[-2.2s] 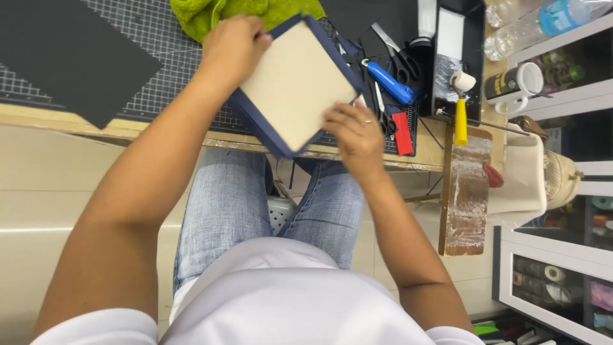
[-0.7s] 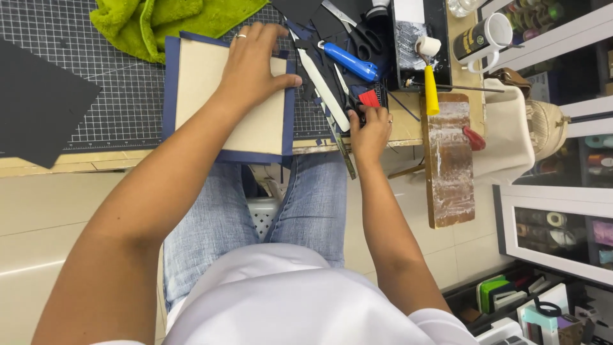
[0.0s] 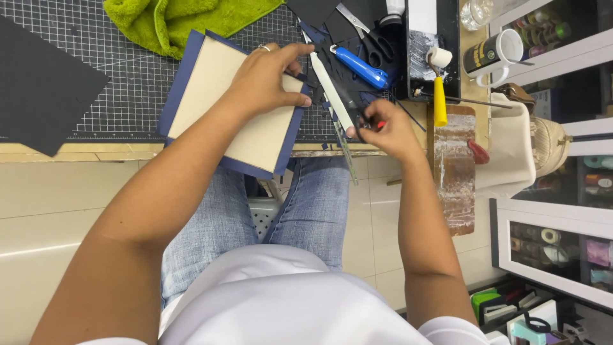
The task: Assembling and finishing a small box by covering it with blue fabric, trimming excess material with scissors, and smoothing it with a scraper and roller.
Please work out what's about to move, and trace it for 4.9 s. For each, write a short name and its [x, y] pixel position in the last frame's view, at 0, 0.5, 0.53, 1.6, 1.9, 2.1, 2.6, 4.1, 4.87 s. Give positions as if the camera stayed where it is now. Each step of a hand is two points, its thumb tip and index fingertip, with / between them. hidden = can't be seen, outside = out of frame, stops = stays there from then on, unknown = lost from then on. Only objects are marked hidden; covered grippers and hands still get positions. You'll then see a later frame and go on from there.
small black-handled scissors: [352, 107] [335, 97] [334, 97] [313, 113] [307, 104] [306, 102] [319, 105] [306, 105] [305, 102]
left hand: [309, 105]/[313, 50] [309, 107]/[311, 41] [309, 107]/[311, 41] [296, 105]/[309, 44] [296, 104]/[308, 45] [296, 105]/[308, 46] [302, 72]/[307, 40] [292, 81]/[304, 39] [290, 79]/[305, 42]
right hand: [351, 132]/[368, 123] [340, 120]/[356, 109] [340, 119]/[355, 108] [302, 127]/[321, 124] [297, 120]/[317, 114] [299, 118]/[315, 115] [308, 117]/[322, 123] [295, 120]/[316, 118] [294, 117]/[314, 112]

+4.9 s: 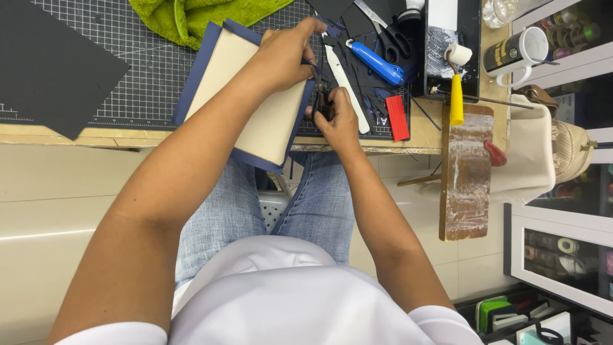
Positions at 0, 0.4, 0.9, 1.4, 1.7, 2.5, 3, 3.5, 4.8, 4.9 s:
blue fabric-covered box: [248, 97] [247, 96] [247, 93] [251, 85] [259, 80] [257, 75] [254, 73] [253, 73] [259, 76] [260, 76]
small black-handled scissors: [321, 94] [329, 88] [340, 116] [330, 152] [327, 150] [323, 151] [321, 128] [320, 124] [375, 100] [370, 99]
left hand: [307, 70]/[324, 32] [311, 67]/[327, 19] [314, 115]/[306, 85] [314, 122]/[309, 119] [326, 103]/[323, 99] [316, 119]/[334, 88] [324, 100]/[327, 90] [324, 100]/[329, 89] unknown
right hand: [309, 108]/[329, 105] [325, 106]/[332, 108] [327, 127]/[343, 134] [316, 163]/[331, 163] [313, 158]/[331, 162] [308, 157]/[327, 163] [306, 136]/[327, 144] [311, 136]/[324, 139] [349, 108]/[350, 109] [345, 107]/[344, 102]

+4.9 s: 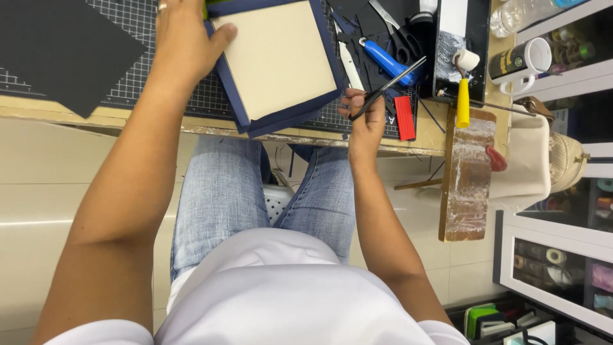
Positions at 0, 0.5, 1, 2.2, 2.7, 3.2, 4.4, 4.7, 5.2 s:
blue fabric-covered box: [276, 62] [273, 60] [269, 64] [265, 75] [279, 92] [262, 87] [268, 88] [263, 82] [260, 63]
small black-handled scissors: [383, 91] [378, 93] [371, 110] [327, 110] [362, 102] [320, 68] [322, 38] [332, 45] [363, 111]
left hand: [232, 26]/outside [212, 48]/[191, 20] [305, 112]/[307, 106] [290, 93]/[288, 83] [277, 150]/[278, 148] [259, 33]/[258, 13] [270, 15]/outside [245, 29]/[244, 18] [319, 88]/[320, 66]
right hand: [358, 97]/[356, 94] [356, 102]/[347, 99] [347, 117]/[342, 116] [315, 130]/[342, 124] [338, 109]/[350, 115] [310, 90]/[343, 94] [313, 57]/[343, 67] [318, 68]/[321, 79] [338, 131]/[343, 134]

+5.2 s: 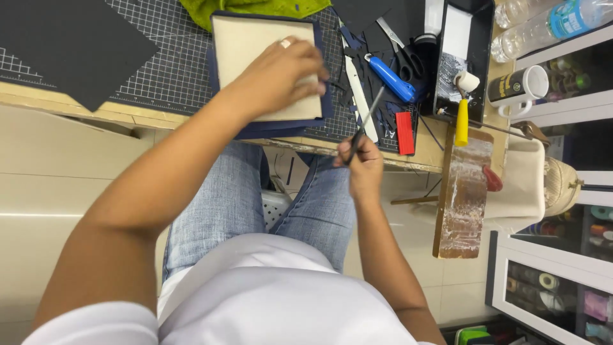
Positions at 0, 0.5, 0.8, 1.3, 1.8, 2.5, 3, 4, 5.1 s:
blue fabric-covered box: [268, 75] [268, 74] [260, 68] [252, 61] [253, 61] [272, 67] [271, 69] [266, 74] [264, 103]
small black-handled scissors: [364, 127] [334, 129] [328, 119] [316, 104] [332, 112] [322, 136] [323, 127] [346, 135] [332, 130]
left hand: [323, 102]/[326, 81] [315, 115]/[313, 117] [308, 102]/[307, 96] [296, 86]/[296, 82] [303, 88]/[300, 85] [321, 107]/[318, 93] [320, 105]/[319, 93] [316, 61]/[318, 56] [329, 84]/[314, 78]
right hand: [339, 145]/[344, 148] [326, 147]/[336, 149] [322, 144]/[345, 133] [306, 124]/[336, 118] [322, 121]/[340, 129] [307, 140]/[322, 151] [308, 132]/[325, 141] [331, 141]/[341, 157] [320, 141]/[334, 146]

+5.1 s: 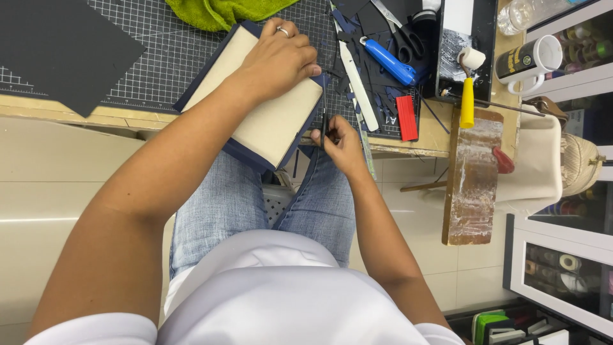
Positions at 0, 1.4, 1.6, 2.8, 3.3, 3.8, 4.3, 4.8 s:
blue fabric-covered box: [254, 96] [240, 69] [235, 71] [241, 79] [233, 85] [238, 87] [302, 93] [268, 108]
small black-handled scissors: [325, 120] [337, 139] [320, 140] [337, 108] [395, 99] [384, 98] stops
left hand: [319, 71]/[304, 66] [261, 114]/[260, 110] [252, 100]/[251, 99] [260, 112]/[262, 109] [164, 59]/[173, 53] [183, 71]/[183, 65] [228, 126]/[168, 51] [288, 63]/[274, 28]
right hand: [314, 132]/[330, 136] [322, 145]/[339, 148] [306, 156]/[329, 148] [327, 117]/[338, 127] [379, 111]/[397, 113] [312, 82]/[308, 78] [318, 112]/[353, 76] [295, 146]/[309, 134]

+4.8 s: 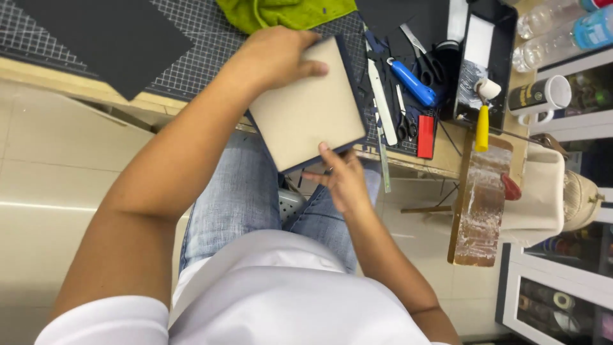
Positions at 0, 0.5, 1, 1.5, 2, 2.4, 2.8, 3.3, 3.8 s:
blue fabric-covered box: [306, 105] [314, 99] [326, 75] [332, 76] [331, 77] [325, 78] [324, 73] stops
thin long paintbrush: [503, 132] [503, 132] [503, 132] [503, 132] [503, 132] [503, 132] [512, 128] [516, 53] [516, 59]
left hand: [328, 67]/[318, 35] [323, 124]/[324, 79] [296, 59]/[292, 18] [317, 112]/[310, 44] [367, 82]/[370, 38] [383, 79]/[369, 43] [383, 76]/[367, 43] [385, 73]/[381, 36] [387, 73]/[381, 37]
right hand: [325, 143]/[336, 136] [345, 121]/[342, 100] [339, 96]/[373, 55] [332, 112]/[379, 68] [332, 115]/[379, 72] [542, 145]/[555, 156] [524, 123]/[520, 129] [526, 50]/[514, 54] [529, 51]/[513, 58]

